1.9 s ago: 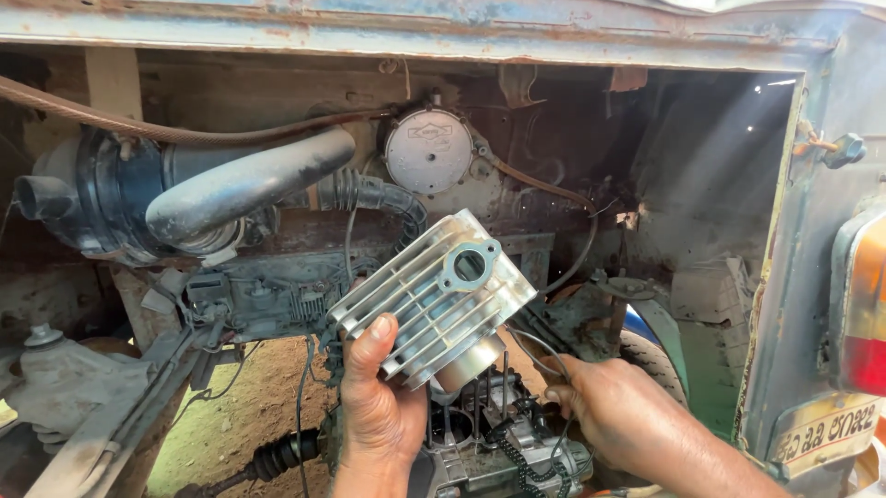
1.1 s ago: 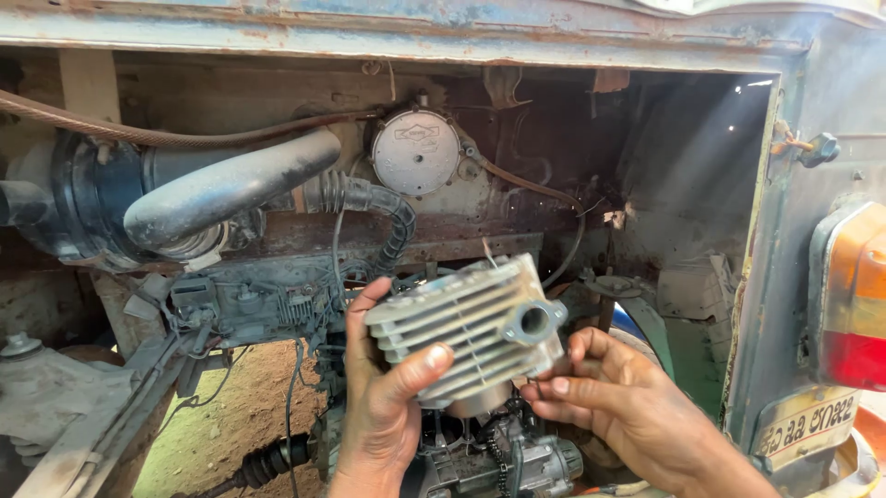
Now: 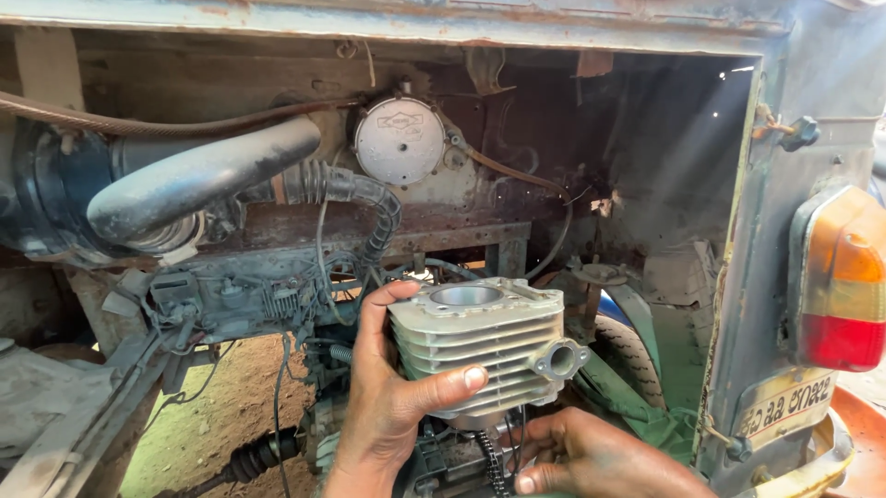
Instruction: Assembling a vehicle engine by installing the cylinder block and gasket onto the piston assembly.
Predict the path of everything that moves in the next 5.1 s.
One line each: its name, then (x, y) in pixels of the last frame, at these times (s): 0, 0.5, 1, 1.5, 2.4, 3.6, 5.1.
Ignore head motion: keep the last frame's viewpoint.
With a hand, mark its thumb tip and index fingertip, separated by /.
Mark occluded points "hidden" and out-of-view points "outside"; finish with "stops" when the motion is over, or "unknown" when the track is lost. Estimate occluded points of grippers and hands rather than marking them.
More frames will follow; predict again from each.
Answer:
finned metal cylinder block: (480, 349) (466, 343) (465, 342) (494, 357) (519, 375) (411, 210) (399, 216)
thin black guide wire: (518, 443) (530, 417) (519, 402) (538, 304) (578, 318) (469, 121) (456, 132)
timing chain: (491, 463) (491, 463) (491, 463) (491, 463) hidden (464, 326) (473, 317)
left hand: (466, 376)/(418, 285) (453, 364)/(403, 286) (445, 355)/(398, 283) (494, 418)/(438, 305) (531, 451)/(486, 325) (399, 210)/(355, 170) (369, 203)/(352, 181)
right hand: (517, 481)/(503, 457) (526, 452)/(525, 450) (534, 398)/(529, 394) (593, 380)/(544, 352) (572, 325)/(543, 340) (465, 70)/(441, 78) (465, 79)/(437, 75)

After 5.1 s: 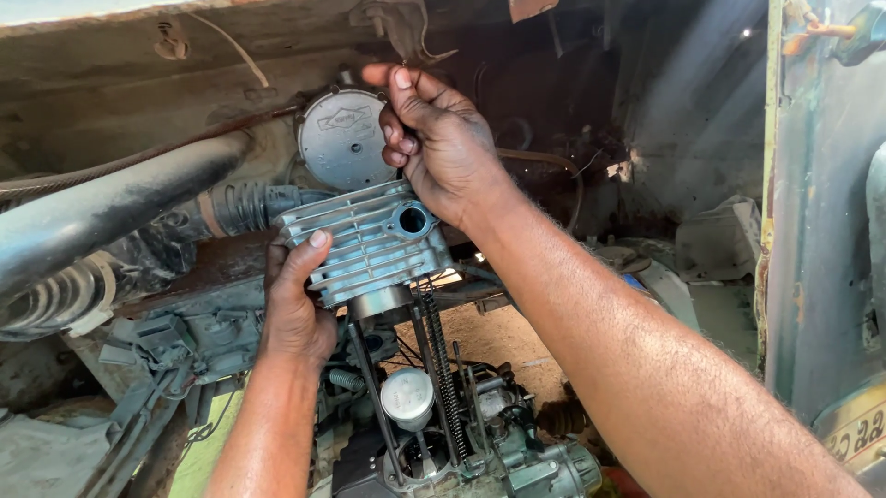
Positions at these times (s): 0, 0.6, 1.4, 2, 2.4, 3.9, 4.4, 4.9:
finned metal cylinder block: (365, 245) (364, 252) (362, 257) (365, 254) (371, 269) (346, 299) (342, 313) (361, 316)
thin black guide wire: (403, 138) (407, 140) (400, 142) (399, 147) (425, 162) (385, 162) (336, 135) (322, 156)
timing chain: (443, 371) (453, 373) (457, 371) (462, 376) (457, 381) (347, 419) (362, 395) (366, 403)
left hand: (321, 240)/(310, 213) (323, 253)/(317, 219) (321, 266)/(303, 229) (322, 258)/(310, 229) (330, 282)/(304, 234) (349, 311)/(288, 249) (367, 322)/(350, 248) (357, 329)/(386, 213)
right hand: (400, 73)/(368, 74) (402, 85)/(368, 84) (394, 90)/(356, 93) (388, 91)/(352, 93) (421, 112)/(386, 110) (442, 66)/(427, 63) (362, 57)/(372, 53) (360, 95)/(360, 80)

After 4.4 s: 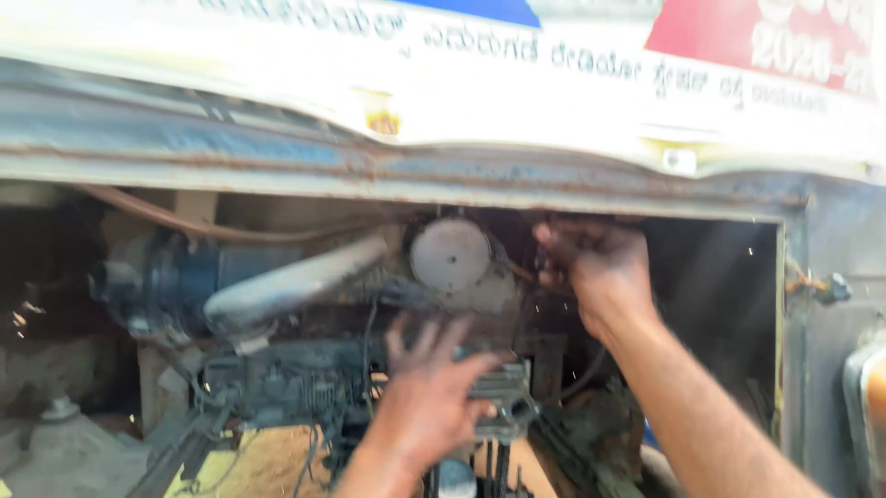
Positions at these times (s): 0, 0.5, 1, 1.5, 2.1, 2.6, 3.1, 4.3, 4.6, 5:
finned metal cylinder block: (482, 398) (486, 402) (478, 393) (477, 395) (479, 394) (483, 397) (464, 390) (457, 388) (455, 391) (465, 399)
thin black guide wire: (534, 284) (518, 292) (500, 294) (500, 294) (500, 294) (489, 298) (513, 286) (539, 283) stops
timing chain: (501, 468) (495, 475) (485, 483) outside (485, 496) (485, 496) (493, 490) outside (520, 492) (507, 484)
left hand: (495, 410)/(503, 353) (477, 414)/(525, 333) (470, 410)/(502, 322) (474, 417)/(500, 327) (469, 410)/(496, 327) (479, 412)/(495, 324) (481, 414)/(406, 297) (515, 476)/(542, 385) (515, 483)/(528, 385) (506, 436)/(498, 369)
right hand: (543, 235)/(546, 232) (533, 254)/(532, 244) (554, 367)/(542, 342) (481, 475)/(507, 482) (483, 479)/(518, 449) (495, 350)/(480, 345) (497, 329)/(489, 332) (508, 325)/(499, 326) stops

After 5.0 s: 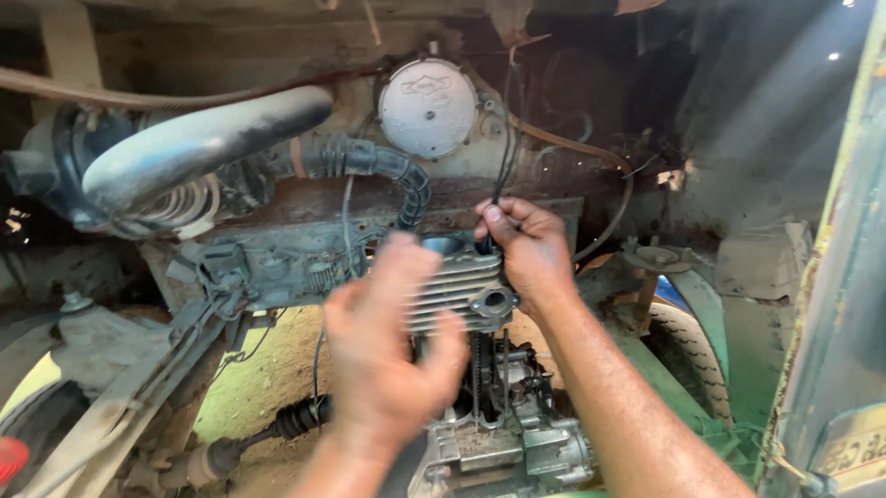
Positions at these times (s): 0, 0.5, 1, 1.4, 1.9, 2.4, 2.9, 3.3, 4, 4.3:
thin black guide wire: (509, 145) (508, 132) (493, 134) (483, 144) (468, 158) (467, 165) (461, 169) (460, 169) (455, 169) (449, 165)
timing chain: (485, 373) (480, 368) (472, 366) (468, 368) (464, 374) stops
left hand: (466, 332)/(445, 258) (415, 391)/(411, 334) (447, 374)/(417, 316) (448, 388)/(423, 320) (443, 385)/(416, 316) (446, 383)/(419, 314) (447, 380)/(423, 319) (446, 378)/(424, 315) (444, 376)/(433, 321) (442, 378)/(426, 317)
right hand: (485, 210)/(477, 211) (486, 204)/(476, 205) (480, 206)/(472, 209) (476, 212)/(469, 214) (470, 222)/(465, 224) (471, 224)/(464, 227) (467, 226)/(461, 230) (470, 228)/(464, 233) (469, 228)/(464, 230) (468, 228)/(460, 223)

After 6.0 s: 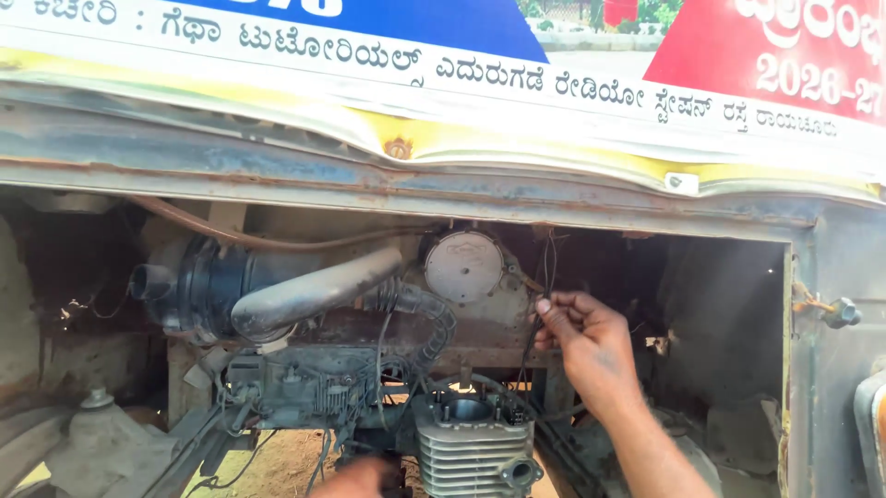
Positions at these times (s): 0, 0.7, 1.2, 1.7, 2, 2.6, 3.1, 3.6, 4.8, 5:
thin black guide wire: (540, 304) (544, 314) (524, 310) (524, 323) (520, 325) (528, 315) outside (557, 495) (538, 326) (540, 338)
right hand: (542, 307)/(537, 303) (578, 286)/(568, 283) (574, 278)/(564, 274) (568, 270)/(560, 270) (571, 267)/(564, 264) (585, 271)/(577, 262) outside outside (561, 294)/(574, 256) (571, 321)/(606, 268)

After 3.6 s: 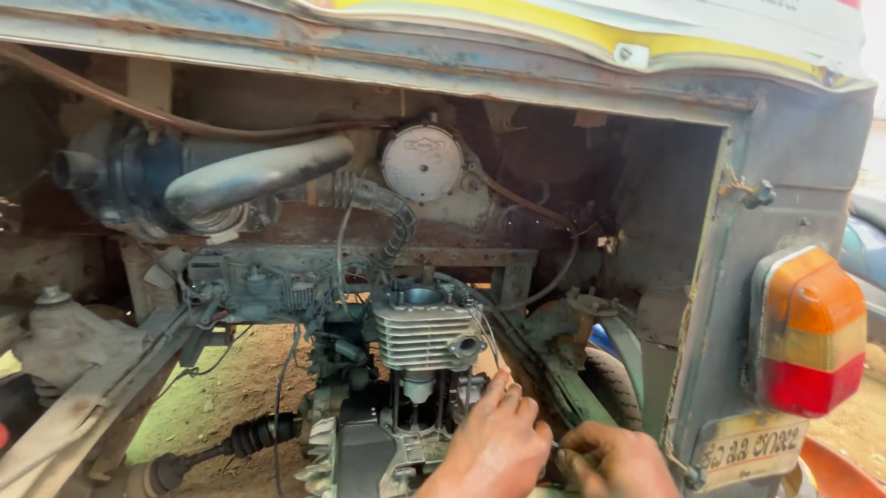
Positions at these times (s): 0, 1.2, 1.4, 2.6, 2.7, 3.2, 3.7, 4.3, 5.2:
finned metal cylinder block: (426, 328) (426, 328) (426, 328) (426, 328) (426, 328) (446, 307) stops
thin black guide wire: (496, 353) (485, 209) (485, 219) (525, 317) stops
silver piston: (418, 389) (418, 389) (418, 389) (418, 389) (418, 389) (433, 362) stops
left hand: (534, 449)/(527, 439) (344, 312)/(347, 325) (341, 311)/(345, 326) (372, 361)/(372, 312) (363, 321)/(349, 257) (474, 320)/(471, 259) (466, 316)/(480, 267) (464, 319)/(482, 256) (463, 316)/(483, 248)
right hand: (566, 454)/(569, 438) (498, 163)/(513, 127) (504, 186)/(541, 136) (445, 386)/(433, 382) (442, 386)/(428, 380) (446, 364)/(430, 345) (446, 365)/(428, 355) (444, 366)/(427, 357) (445, 376)/(428, 368)

